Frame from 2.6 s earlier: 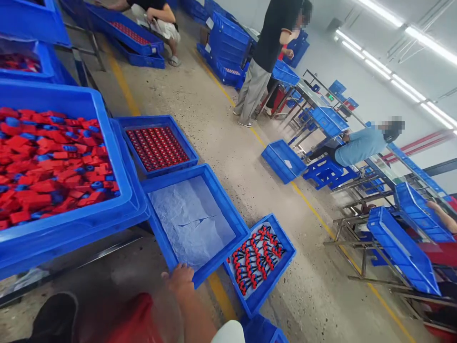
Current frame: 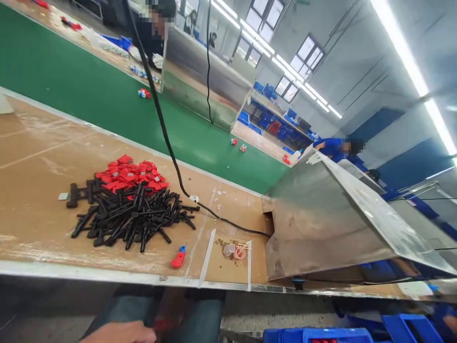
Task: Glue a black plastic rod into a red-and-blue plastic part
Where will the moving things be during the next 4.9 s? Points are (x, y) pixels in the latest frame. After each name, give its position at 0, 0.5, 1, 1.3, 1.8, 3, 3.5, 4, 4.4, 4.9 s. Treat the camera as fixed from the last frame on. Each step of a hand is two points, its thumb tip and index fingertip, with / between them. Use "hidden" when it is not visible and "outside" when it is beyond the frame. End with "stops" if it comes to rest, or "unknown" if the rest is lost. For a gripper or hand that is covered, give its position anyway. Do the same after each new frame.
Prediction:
red-and-blue plastic part: (179, 257) (179, 257) (179, 257) (179, 257) (174, 261) (164, 298) (159, 300) (162, 303) (164, 305) (165, 306)
black plastic rod: hidden hidden (189, 218) (199, 239) (203, 277) (206, 299) (218, 290) (215, 299) (209, 308) (205, 316)

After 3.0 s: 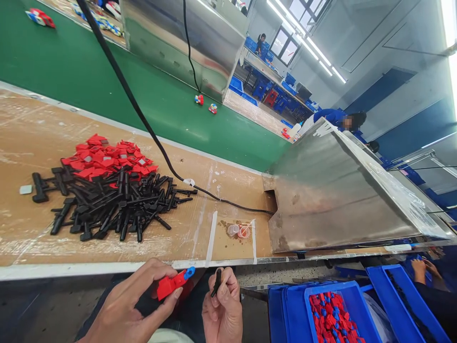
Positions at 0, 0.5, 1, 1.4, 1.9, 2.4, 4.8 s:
red-and-blue plastic part: (174, 283) (169, 285) (172, 288) (175, 290) (176, 289) (175, 288) (172, 302)
black plastic rod: (216, 283) (227, 273) (226, 285) (220, 291) (217, 298) (218, 296) (202, 308)
right hand: (220, 286)/(219, 285) (227, 279)/(223, 273) (228, 288)/(222, 283) (218, 294)/(220, 275) (216, 304)/(221, 276) (212, 297)/(198, 291) (211, 305)/(191, 322)

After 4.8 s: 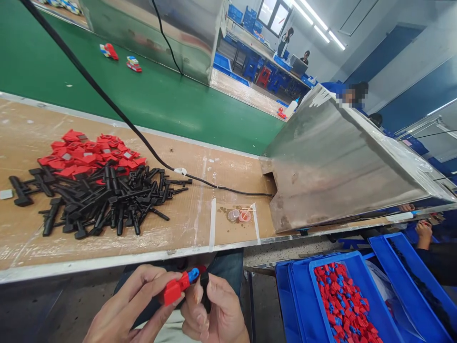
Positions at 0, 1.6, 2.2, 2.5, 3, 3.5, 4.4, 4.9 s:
red-and-blue plastic part: (180, 285) hidden (183, 291) (185, 285) (186, 283) (190, 269) (203, 252) (205, 241)
black plastic rod: (205, 289) hidden (201, 307) (228, 277) (218, 282) (227, 283) (238, 272) (237, 260)

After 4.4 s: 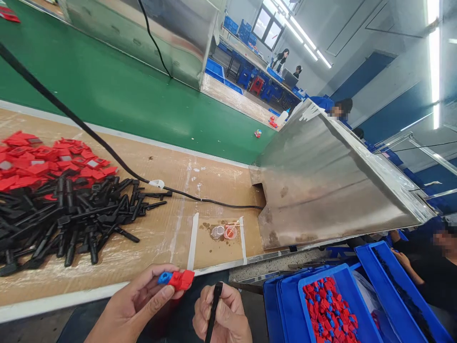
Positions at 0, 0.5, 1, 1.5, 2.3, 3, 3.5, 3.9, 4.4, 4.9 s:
red-and-blue plastic part: (176, 280) (180, 266) (177, 262) (176, 261) (178, 286) (174, 297) (172, 301) (170, 307) (166, 295) (156, 288)
black plastic rod: (214, 312) (216, 291) (217, 286) (217, 289) (193, 318) (188, 335) (185, 340) outside outside (182, 342)
left hand: (168, 283)/(174, 272) (167, 275)/(180, 259) (173, 269)/(175, 256) (173, 267)/(173, 257) (173, 291)/(180, 276) (162, 306)/(170, 290) (159, 312)/(169, 294) (154, 315)/(167, 300) (167, 303)/(170, 288) (160, 292)/(163, 282)
right hand: (219, 308)/(204, 305) (221, 289)/(209, 287) (222, 278)/(214, 277) (224, 282)/(210, 283) (196, 313)/(183, 311) (191, 333)/(176, 327) (186, 340)/(174, 334) outside/(172, 338) outside/(177, 338) (187, 336)/(174, 332)

